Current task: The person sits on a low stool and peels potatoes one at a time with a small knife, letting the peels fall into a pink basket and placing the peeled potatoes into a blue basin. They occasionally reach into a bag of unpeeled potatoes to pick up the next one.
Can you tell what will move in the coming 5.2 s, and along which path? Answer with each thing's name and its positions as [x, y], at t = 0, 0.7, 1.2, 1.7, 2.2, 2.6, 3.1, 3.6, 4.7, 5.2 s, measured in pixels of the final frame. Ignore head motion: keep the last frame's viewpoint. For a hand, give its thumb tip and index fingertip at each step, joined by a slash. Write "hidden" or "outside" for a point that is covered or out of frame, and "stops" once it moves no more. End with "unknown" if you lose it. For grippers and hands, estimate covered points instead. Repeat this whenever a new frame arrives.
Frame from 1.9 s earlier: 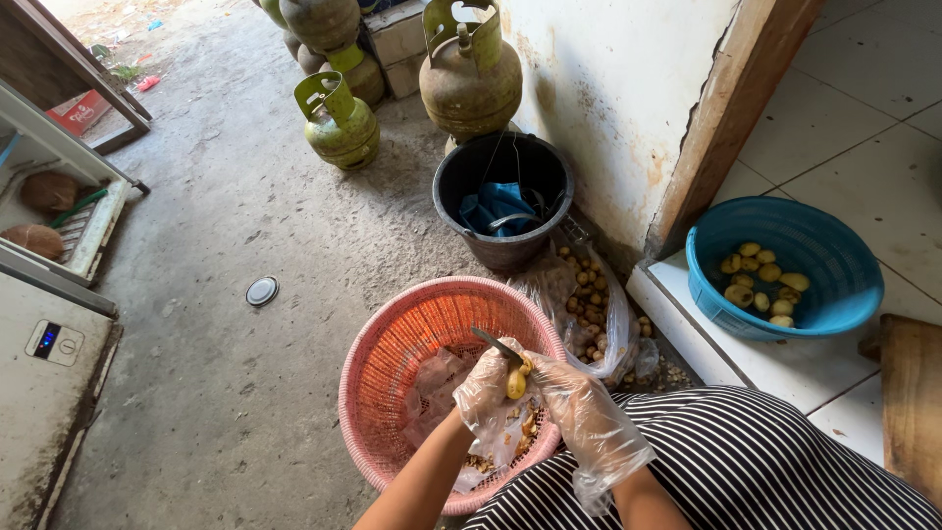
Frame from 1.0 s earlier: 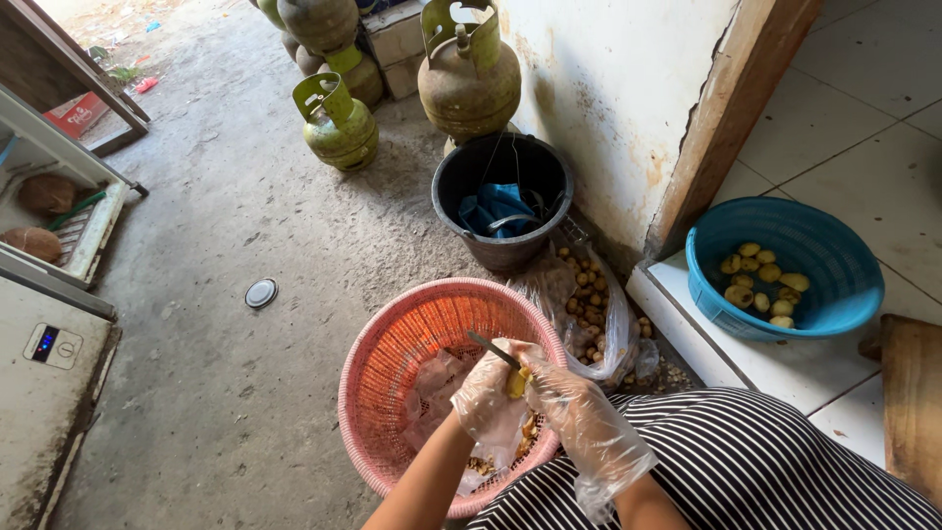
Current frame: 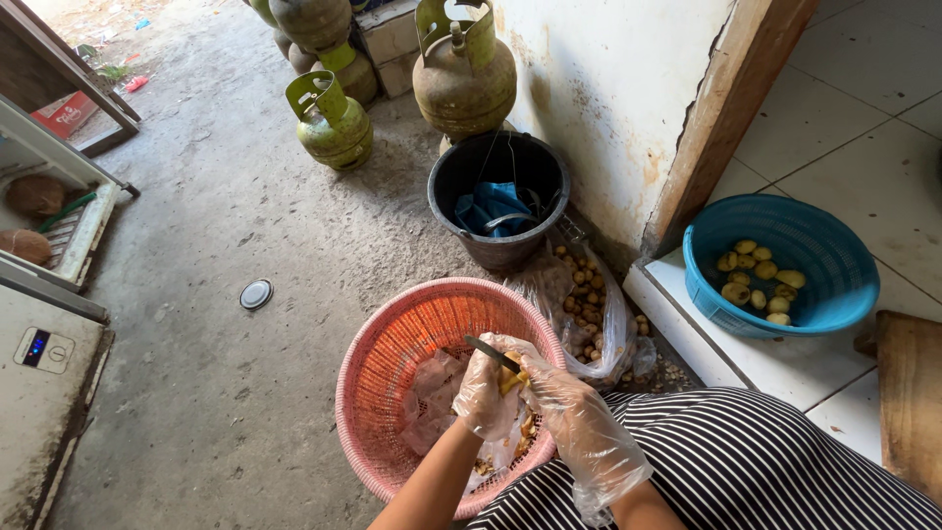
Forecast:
small knife: [502, 359] [493, 370] [497, 367] [496, 367] [502, 363] [496, 367] [526, 341] [503, 366] [510, 365] [515, 358]
small yellow potato: [508, 375] [506, 365] [505, 365] [506, 364] [509, 368] [503, 361] [528, 376] [510, 364] [511, 360] [516, 357]
left hand: [489, 347]/[525, 348] [492, 334]/[500, 347] [500, 345]/[511, 343] [513, 348]/[515, 346] [494, 333]/[497, 346] [483, 333]/[485, 344] [508, 342]/[512, 354] [484, 339]/[507, 348] [496, 333]/[516, 339] [496, 327]/[514, 342]
right hand: [528, 396]/[522, 357] [538, 407]/[522, 375] [547, 405]/[528, 376] [541, 399]/[525, 376] [533, 398]/[521, 368] [529, 401]/[519, 371] [543, 382]/[531, 349] [533, 402]/[525, 370] [541, 401]/[531, 371] [544, 399]/[531, 362]

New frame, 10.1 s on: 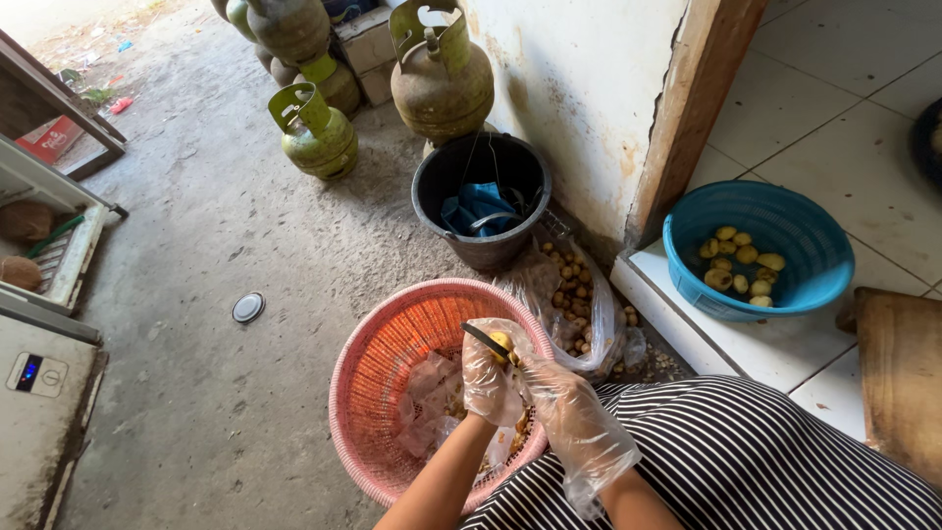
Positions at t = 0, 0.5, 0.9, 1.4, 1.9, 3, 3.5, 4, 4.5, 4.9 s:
small knife: [497, 347] [524, 333] [503, 348] [505, 347] [522, 337] [491, 361] [489, 357] [508, 340] [494, 360] [497, 354]
small yellow potato: [500, 346] [522, 364] [502, 351] [502, 352] [508, 353] [495, 345] [498, 344] [518, 358] [503, 346] [506, 346]
left hand: [493, 328]/[509, 335] [498, 328]/[519, 342] [475, 326]/[506, 349] [476, 323]/[512, 343] [483, 324]/[514, 335] [474, 327]/[499, 335] [477, 331]/[503, 339] [499, 331]/[522, 348] [487, 330]/[502, 338] [506, 333]/[509, 341]
right hand: [524, 380]/[512, 356] [537, 366]/[519, 355] [530, 387]/[518, 363] [533, 381]/[519, 361] [551, 354]/[522, 352] [516, 392]/[502, 362] [531, 389]/[515, 359] [540, 371]/[527, 348] [525, 388]/[511, 356] [531, 382]/[515, 351]

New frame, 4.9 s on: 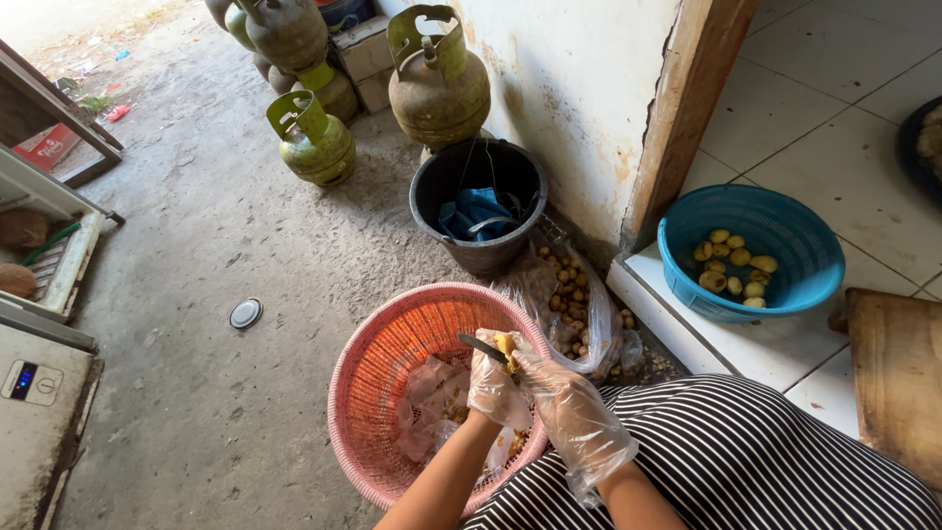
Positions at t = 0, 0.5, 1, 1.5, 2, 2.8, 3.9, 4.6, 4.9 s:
small knife: [496, 355] [499, 351] [500, 356] [496, 350] [499, 347] [502, 336] [505, 328] [484, 352] [494, 336]
small yellow potato: [505, 347] [507, 346] [504, 350] [505, 351] [511, 361] [516, 377] [516, 372] [492, 348] [498, 354]
left hand: [504, 335]/[507, 343] [502, 332]/[507, 342] [494, 332]/[507, 346] [496, 335]/[508, 344] [494, 337]/[514, 350] [505, 346]/[518, 360] [505, 343]/[520, 356] [481, 337]/[487, 339] [475, 343]/[496, 340]

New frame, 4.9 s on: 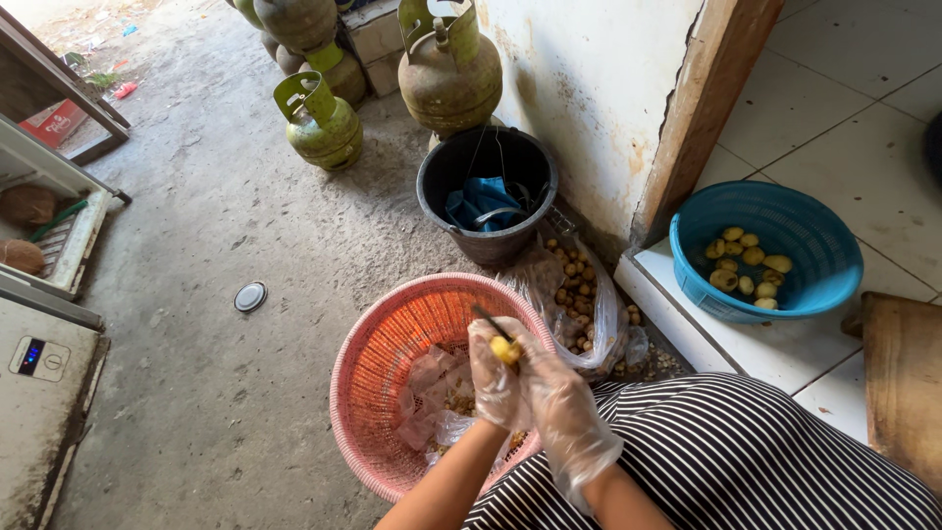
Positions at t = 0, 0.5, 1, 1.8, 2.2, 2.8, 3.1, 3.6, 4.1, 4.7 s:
small knife: [500, 331] [484, 348] [492, 327] [489, 338] [481, 357] [497, 335] [485, 348] [473, 355] [493, 332] [502, 327]
small yellow potato: [503, 349] [487, 344] [489, 355] [481, 355] [485, 350] [495, 358] [487, 359] [485, 353] [494, 356] [506, 358]
left hand: [480, 338]/[501, 335] [484, 336]/[482, 333] [465, 353]/[490, 345] [472, 333]/[485, 339] [473, 343]/[491, 345] [479, 344]/[502, 352] [475, 326]/[497, 344] [485, 341]/[487, 356] [477, 341]/[499, 351] [495, 337]/[518, 346]
right hand: [528, 371]/[515, 358] [518, 391]/[507, 366] [516, 368]/[505, 338] [516, 365]/[506, 342] [527, 385]/[509, 361] [530, 365]/[516, 341] [521, 375]/[507, 353] [517, 384]/[503, 361] [521, 365]/[511, 347] [527, 366]/[519, 342]

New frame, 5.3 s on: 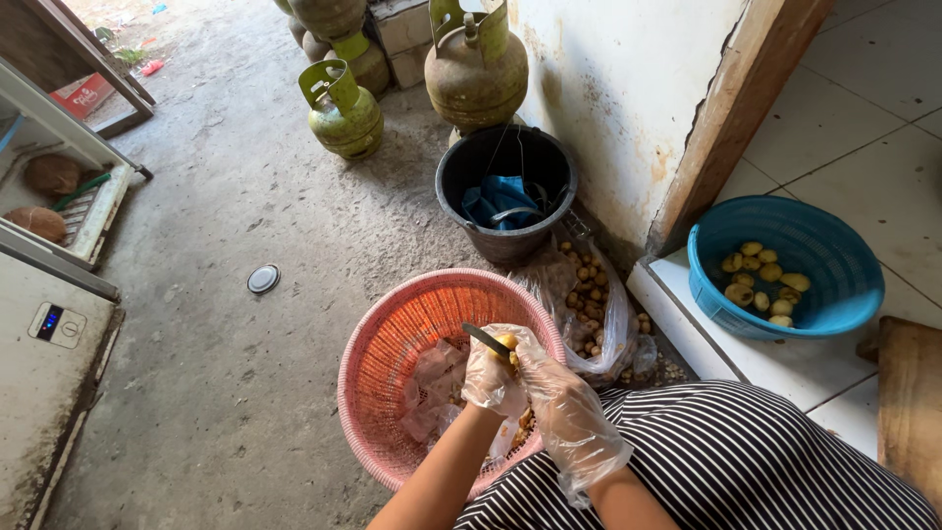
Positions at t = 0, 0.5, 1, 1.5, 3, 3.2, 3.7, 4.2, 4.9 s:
small knife: [499, 347] [498, 349] [507, 346] [508, 344] [511, 350] [511, 350] [521, 346] [519, 347] [545, 332]
small yellow potato: [505, 346] [508, 350] [509, 351] [506, 349] [507, 350] [509, 358] [522, 371] [518, 356] [527, 353]
left hand: [509, 326]/[515, 339] [492, 323]/[506, 339] [487, 327]/[507, 342] [493, 328]/[510, 332] [500, 327]/[516, 342] [504, 330]/[518, 346] [532, 338]/[535, 349] [505, 325]/[515, 354] [510, 335]/[534, 340]
right hand: [535, 381]/[525, 353] [534, 380]/[523, 352] [541, 380]/[530, 357] [538, 381]/[530, 353] [534, 391]/[522, 373] [539, 391]/[529, 370] [545, 378]/[530, 353] [544, 385]/[536, 349] [558, 370]/[549, 341]

